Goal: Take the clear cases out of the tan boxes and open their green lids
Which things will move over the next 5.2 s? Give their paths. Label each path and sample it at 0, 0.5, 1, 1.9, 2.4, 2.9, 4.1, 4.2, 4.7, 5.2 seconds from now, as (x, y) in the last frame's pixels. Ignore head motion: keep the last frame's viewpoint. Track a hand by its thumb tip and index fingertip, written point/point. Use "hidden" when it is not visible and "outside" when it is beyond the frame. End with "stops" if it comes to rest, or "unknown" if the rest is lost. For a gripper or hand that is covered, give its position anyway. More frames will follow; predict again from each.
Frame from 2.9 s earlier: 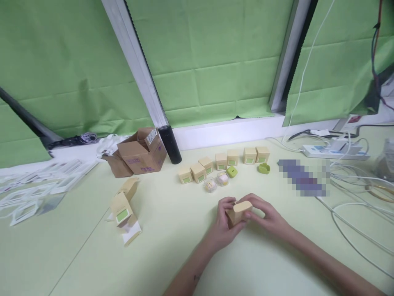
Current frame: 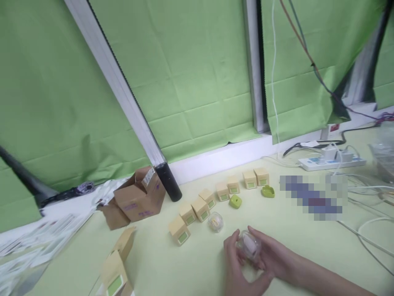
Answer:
green lid: (268, 192) (268, 192) (259, 233) (254, 226) (256, 227) (270, 233) (267, 231) (268, 231) (271, 232) (280, 239)
clear plastic case: (248, 247) (238, 244) (242, 255) hidden hidden (242, 251) stops
pale pink roller: (249, 244) (261, 240) (275, 235) (283, 236) (283, 236) hidden hidden hidden hidden hidden
small yellow ring piece: hidden hidden hidden hidden (278, 217) hidden (269, 228) hidden hidden hidden
left hand: (261, 268)/(238, 234) (246, 253)/(232, 234) (258, 269)/(235, 244) (257, 231)/(242, 213) (252, 230)/(245, 218) (269, 239)/(269, 230) (270, 239)/(269, 229) (272, 241)/(271, 232) (276, 244)/(274, 235) (278, 244)/(281, 243)
right hand: (248, 226)/(246, 245) (262, 198)/(266, 199) (269, 240)/(269, 239) (277, 202)/(273, 207) (276, 221)/(270, 213) (278, 237)/(267, 242) (273, 230)/(268, 231) (274, 230)/(268, 232) (276, 229)/(273, 232) (282, 238)/(284, 245)

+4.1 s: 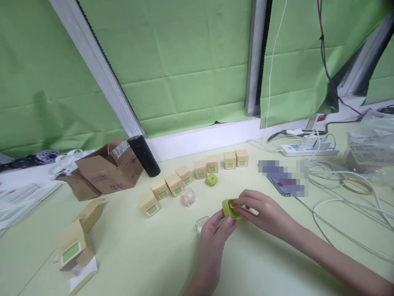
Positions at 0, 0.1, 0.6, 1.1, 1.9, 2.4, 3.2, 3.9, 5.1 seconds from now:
green lid: (231, 209) (232, 209) (234, 210) (241, 217) (241, 235) (218, 207) (227, 232) (225, 229) (220, 231)
pale pink roller: hidden hidden hidden hidden hidden (244, 211) (235, 231) (233, 229) (225, 241)
small yellow ring piece: (233, 206) hidden hidden hidden (228, 228) hidden hidden hidden hidden
left hand: (231, 217)/(233, 207) (233, 218)/(235, 210) (236, 221)/(237, 213) (237, 221)/(242, 220) (234, 228)/(233, 229) (209, 204)/(211, 194) (227, 214)/(237, 226) (223, 214)/(234, 220) (236, 247)/(226, 234)
right hand: (237, 208)/(232, 209) (237, 209)/(233, 210) (239, 208)/(237, 210) (243, 215)/(244, 222) (242, 248)/(229, 226) (241, 215)/(241, 209) (237, 238)/(219, 227) (233, 239)/(215, 227) (240, 243)/(224, 232)

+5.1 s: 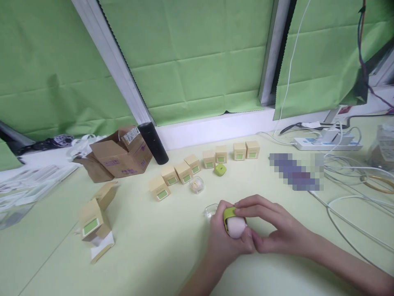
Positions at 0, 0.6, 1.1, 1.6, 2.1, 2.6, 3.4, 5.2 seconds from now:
tan box with green label: (93, 220) (93, 220) (93, 220) (93, 220) (93, 220) (93, 220) (86, 217) (211, 208)
green lid: (231, 216) (234, 217) (235, 217) (247, 205) (216, 213) (215, 212) (218, 219) hidden
pale pink roller: (236, 226) (240, 227) (240, 225) (247, 206) hidden hidden hidden hidden
left hand: (247, 232)/(236, 219) (253, 233)/(240, 218) (256, 232)/(238, 219) (239, 231)/(220, 194) (212, 234)/(211, 208) (212, 235)/(209, 205) (97, 216)/(75, 218) unknown
right hand: (250, 229)/(236, 217) (251, 226)/(239, 216) (252, 227)/(247, 221) (246, 217)/(243, 198) (222, 222)/(206, 207) (217, 223)/(206, 204) (224, 232)/(210, 213) (224, 243)/(206, 240)

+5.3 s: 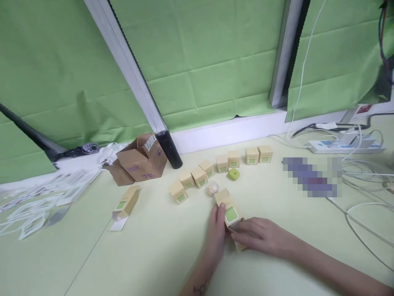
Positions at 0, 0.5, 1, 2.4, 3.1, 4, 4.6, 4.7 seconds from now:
tan box with green label: (229, 210) (230, 212) (235, 216) (242, 213) (242, 216) (245, 219) (264, 173) (264, 173)
left hand: (223, 204)/(229, 203) (226, 206)/(229, 205) (231, 208)/(235, 206) (245, 227)/(232, 203) (247, 230)/(236, 208) (248, 233)/(236, 210) (130, 194)/(119, 192) (127, 202)/(117, 200)
right hand: (244, 242)/(228, 238) (242, 236)/(237, 236) (242, 237)/(241, 228) (250, 206)/(243, 197) (249, 209)/(237, 207) (241, 202)/(237, 202) (255, 177)/(254, 165) (245, 178)/(241, 168)

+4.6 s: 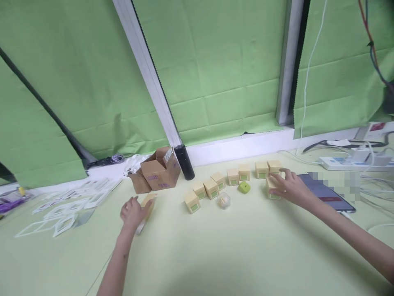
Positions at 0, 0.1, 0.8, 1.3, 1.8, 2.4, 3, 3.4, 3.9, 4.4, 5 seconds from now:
tan box with green label: (145, 210) (146, 212) (176, 226) stops
green lid: (244, 187) (244, 187) (244, 187) (243, 183) (248, 212) (255, 223) (261, 235) (234, 214) (229, 211) (233, 212) (242, 215)
clear plastic case: (223, 201) (223, 201) (243, 212) (252, 214) (252, 214) (252, 214) (252, 214) (251, 219) (268, 201) (262, 216) (263, 220)
pale pink roller: (224, 201) (224, 201) (224, 201) (224, 201) (224, 201) (224, 201) (224, 201) (251, 222) (269, 202) (268, 212) (254, 211)
small yellow ring piece: hidden hidden hidden (267, 200) (253, 212) (254, 224) (255, 238) hidden hidden hidden hidden
left hand: (153, 199)/(143, 196) (149, 206)/(140, 204) (217, 210)/(211, 200) (251, 181)/(247, 177) (246, 210)/(253, 210) (258, 222)/(259, 222) (261, 236)/(264, 236) (229, 211)/(231, 216) (225, 208)/(230, 206) (226, 206)/(232, 207) (236, 210)/(240, 204)
right hand: (266, 188)/(265, 177) (257, 190)/(253, 179) (247, 220)/(240, 212) (265, 199)/(259, 195) (258, 214)/(255, 212) (261, 219)/(259, 226) (266, 247)/(249, 225) (256, 230)/(242, 205) (266, 195)/(257, 203) (255, 212)/(262, 208) (255, 212)/(251, 205)

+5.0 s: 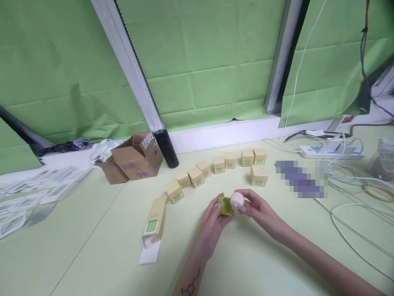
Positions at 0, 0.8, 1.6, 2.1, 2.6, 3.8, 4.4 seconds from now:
green lid: (225, 206) hidden (226, 206) (228, 214) (228, 210) (228, 224) (238, 226)
clear plastic case: (246, 210) (249, 219) (249, 219) (249, 219) hidden hidden hidden
pale pink roller: (237, 200) (231, 216) (235, 204) (238, 214) (238, 210) (234, 223) (244, 214)
right hand: (239, 203)/(235, 196) (236, 220)/(228, 211) (235, 209)/(235, 200) (237, 218)/(236, 211) (237, 212)/(237, 206) (234, 230)/(226, 220) (240, 222)/(236, 209)

